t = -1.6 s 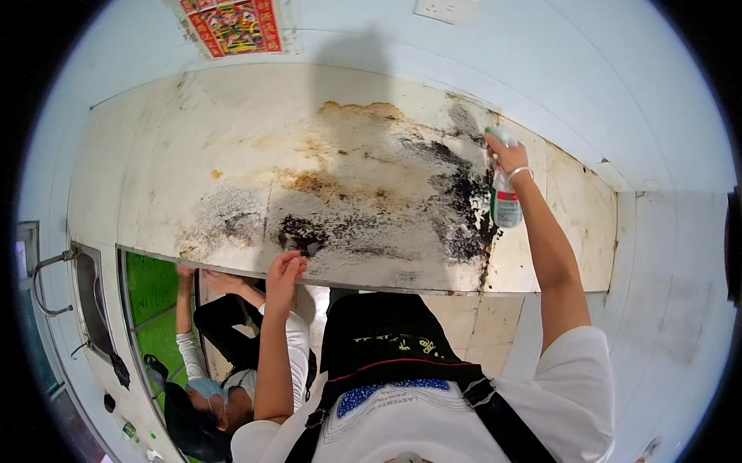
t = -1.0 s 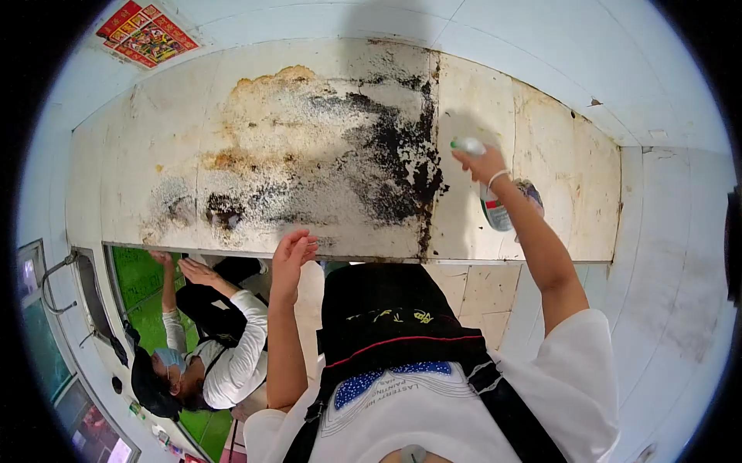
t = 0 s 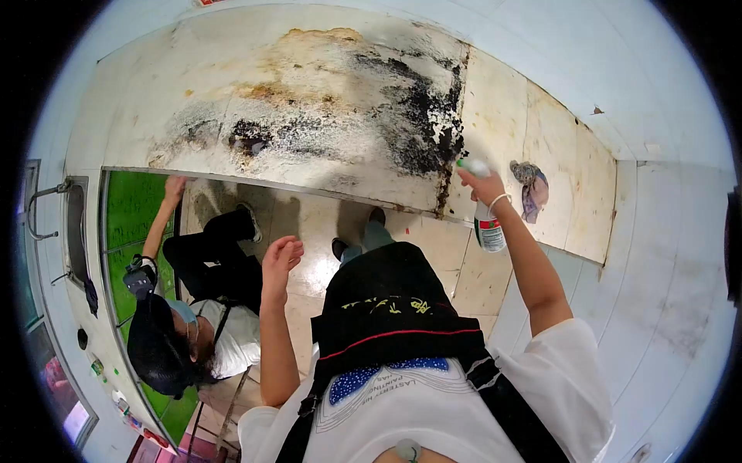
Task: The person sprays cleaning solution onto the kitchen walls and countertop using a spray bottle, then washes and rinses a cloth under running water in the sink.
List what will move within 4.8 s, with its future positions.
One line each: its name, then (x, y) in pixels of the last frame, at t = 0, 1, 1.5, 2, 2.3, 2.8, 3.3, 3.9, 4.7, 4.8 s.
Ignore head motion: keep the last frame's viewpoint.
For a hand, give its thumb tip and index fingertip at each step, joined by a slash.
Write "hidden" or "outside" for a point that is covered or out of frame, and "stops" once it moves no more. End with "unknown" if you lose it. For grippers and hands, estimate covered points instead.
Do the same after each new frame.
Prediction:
white spray bottle with green nozzle: (486, 212) (441, 208) (448, 199) (510, 180) (494, 182) (488, 176) (501, 176) stops
pink and blue patterned cloth: (534, 196) (534, 196) (534, 196) (534, 196) (534, 196) (531, 191) (531, 194) (508, 307) (327, 445) (298, 445)
left hand: (289, 240)/(293, 235) (263, 259)/(267, 253) (269, 247)/(272, 242) (502, 216)/(488, 185) (497, 189)/(490, 175) (505, 187)/(492, 167) (496, 220)/(491, 207) (499, 322)/(504, 304) outside/(317, 454) outside/(289, 457)
right hand: (459, 167)/(464, 177) (397, 178)/(409, 174) (436, 167)/(450, 150) (519, 179)/(519, 174) (521, 190)/(522, 178) (544, 196)/(550, 185) (550, 196)/(549, 191) (532, 319)/(528, 315) (329, 444)/(329, 442) (301, 444)/(303, 441)

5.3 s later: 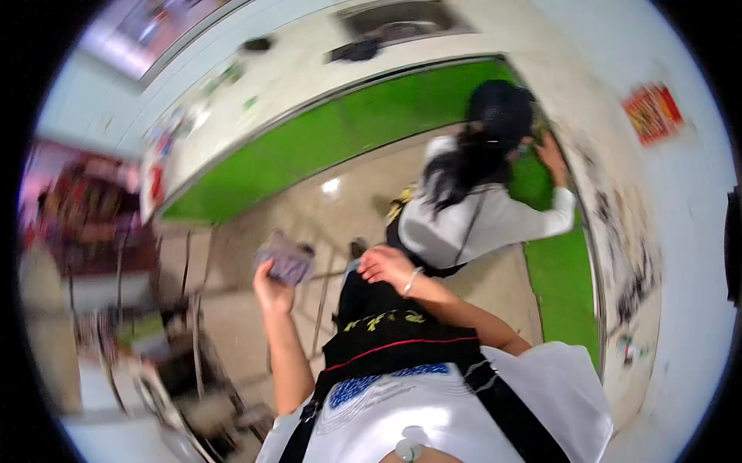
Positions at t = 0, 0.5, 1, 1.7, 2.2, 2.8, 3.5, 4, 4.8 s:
pink and blue patterned cloth: (286, 259) (243, 154) (237, 133) (300, 52) (313, 41) (323, 33) (364, 14) (371, 17) (371, 15)
round metal basin: (400, 31) (400, 31) (400, 31) (385, 41) (383, 44) (382, 7) (380, 10) (380, 10) (391, 4)
left hand: (270, 258)/(275, 245) (225, 147)/(233, 140) (221, 116)/(233, 114) (289, 27)/(303, 33) (302, 20)/(316, 25) (315, 12)/(326, 17) outside/(366, 1) (366, 1)/(374, 3) (366, 0)/(370, 3)
right hand: (369, 250)/(365, 258) (319, 139)/(313, 145) (325, 115)/(321, 121) (402, 23)/(415, 24) (401, 28)/(404, 31) (386, 2)/(385, 1) outside outside (422, 13)/(431, 9)

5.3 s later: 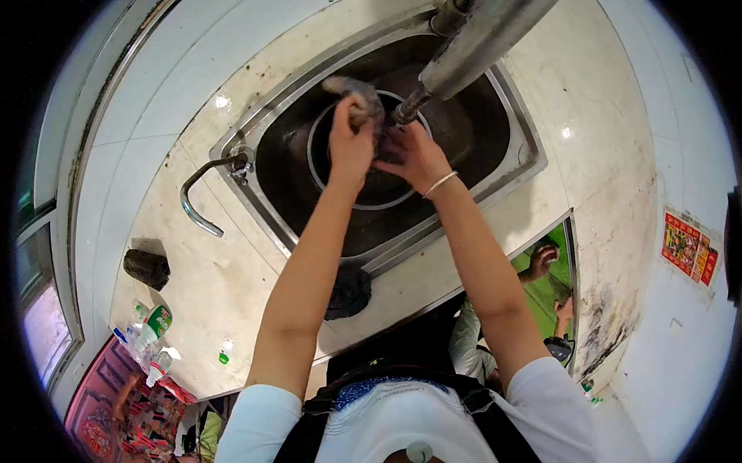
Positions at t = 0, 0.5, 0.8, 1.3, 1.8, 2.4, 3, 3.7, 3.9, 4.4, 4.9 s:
pink and blue patterned cloth: (363, 110) (403, 125) (416, 126) (417, 148) (386, 129) (348, 178) (314, 251) (319, 219) (347, 147) (398, 138) (419, 126)
round metal basin: (368, 150) (368, 150) (368, 150) (368, 150) (368, 150) (403, 139) (431, 129) (389, 139) (412, 128) stops
left hand: (371, 118)/(362, 98) (422, 117)/(405, 103) (422, 110)/(415, 117) (432, 149)/(421, 127) (396, 135)/(394, 137) (320, 153)/(342, 155) (285, 217)/(310, 216) (305, 211)/(314, 188) (361, 157)/(356, 139) (400, 93)/(387, 92) (436, 129)/(421, 114)
right hand: (410, 112)/(389, 119) (403, 111)/(392, 102) (412, 111)/(399, 99) (431, 107)/(405, 102) (391, 126)/(397, 138) (448, 133)/(467, 117) (458, 120)/(457, 109) (431, 145)/(442, 138) (417, 136)/(428, 119) (412, 117)/(396, 109) (435, 98)/(400, 99)

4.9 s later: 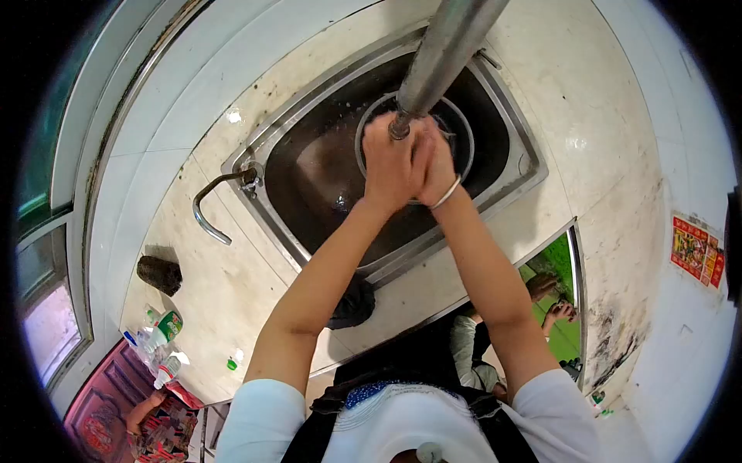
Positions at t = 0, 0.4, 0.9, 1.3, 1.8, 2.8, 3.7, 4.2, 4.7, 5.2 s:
pink and blue patterned cloth: (415, 141) (409, 175) (417, 151) (416, 152) (425, 145) (407, 144) (414, 160) (374, 198) (313, 263) (299, 292)
round metal basin: (415, 146) (415, 146) (415, 146) (415, 146) (415, 146) (415, 146) (415, 146) (415, 146) (412, 145) (432, 141)
left hand: (432, 143)/(417, 129) (425, 160)/(414, 152) (392, 133)/(396, 136) (410, 151)/(393, 108) (389, 139)/(388, 133) (429, 156)/(411, 150) (426, 163)/(414, 153) (353, 173)/(366, 177) (291, 240)/(305, 242) (273, 271)/(295, 268)
right hand: (431, 113)/(396, 116) (413, 129)/(402, 132) (436, 119)/(437, 109) (428, 137)/(416, 122) (479, 119)/(469, 121) (405, 151)/(389, 138) (403, 150)/(402, 145) (401, 150)/(412, 137) (449, 128)/(455, 117) (461, 121)/(461, 107)

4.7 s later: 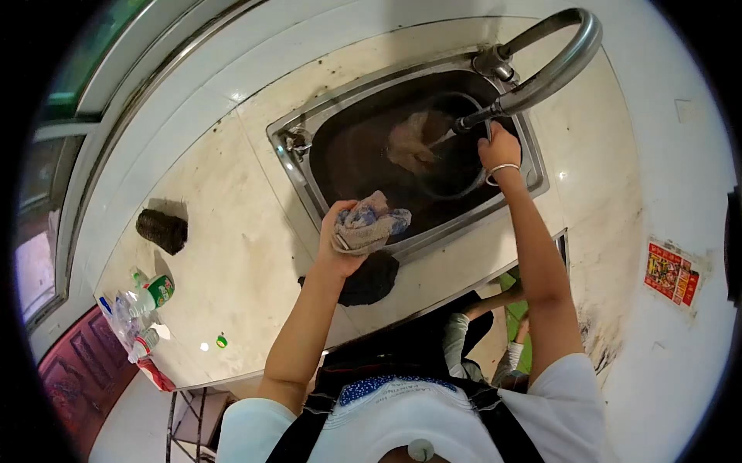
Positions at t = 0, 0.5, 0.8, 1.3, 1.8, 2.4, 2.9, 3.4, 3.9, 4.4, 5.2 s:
pink and blue patterned cloth: (366, 225) (349, 250) (388, 207) (452, 141) (457, 138) (447, 151) (454, 143) (439, 157) (472, 155) (446, 161) (443, 147)
round metal basin: (450, 145) (480, 142) (432, 152) (482, 136) stops
left hand: (349, 200)/(362, 204) (327, 226)/(349, 226) (372, 209)/(382, 199) (452, 133)/(458, 117) (475, 144)/(457, 134) (450, 120)/(437, 118) (471, 139)/(460, 137) (441, 106)/(438, 116) (483, 153)/(473, 139) (443, 129)/(449, 141) (429, 139)/(422, 128)
right hand: (484, 136)/(488, 129) (505, 130)/(506, 121) (469, 160)/(478, 157) (471, 122)/(447, 121) (454, 129)/(444, 123) (465, 133)/(454, 123) (466, 121)/(453, 123) (461, 126)/(443, 124) (474, 124)/(462, 126) (463, 131)/(463, 145) (477, 155)/(482, 136)

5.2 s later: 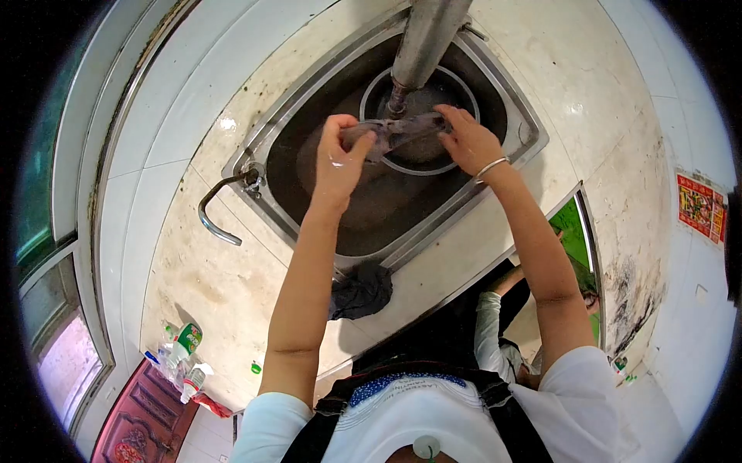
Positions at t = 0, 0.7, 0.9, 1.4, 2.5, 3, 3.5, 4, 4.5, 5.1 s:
pink and blue patterned cloth: (397, 134) (385, 145) (404, 131) (419, 136) (384, 109) (375, 115) (362, 135) (410, 121) (403, 153) (352, 214)
left hand: (372, 133)/(361, 123) (378, 150)/(372, 123) (364, 148)/(355, 123) (408, 121)/(411, 123) (375, 106)/(364, 108) (384, 109)/(374, 112) (384, 108)/(372, 101) (414, 119)/(403, 111) (422, 142)/(410, 139) (330, 191)/(349, 185)
right hand: (445, 128)/(445, 103) (412, 132)/(409, 130) (435, 100)/(430, 99) (431, 146)/(437, 141) (384, 123)/(372, 114) (387, 114)/(370, 108) (404, 132)/(399, 110) (423, 111)/(399, 111) (408, 126)/(400, 131) (452, 123)/(467, 121)

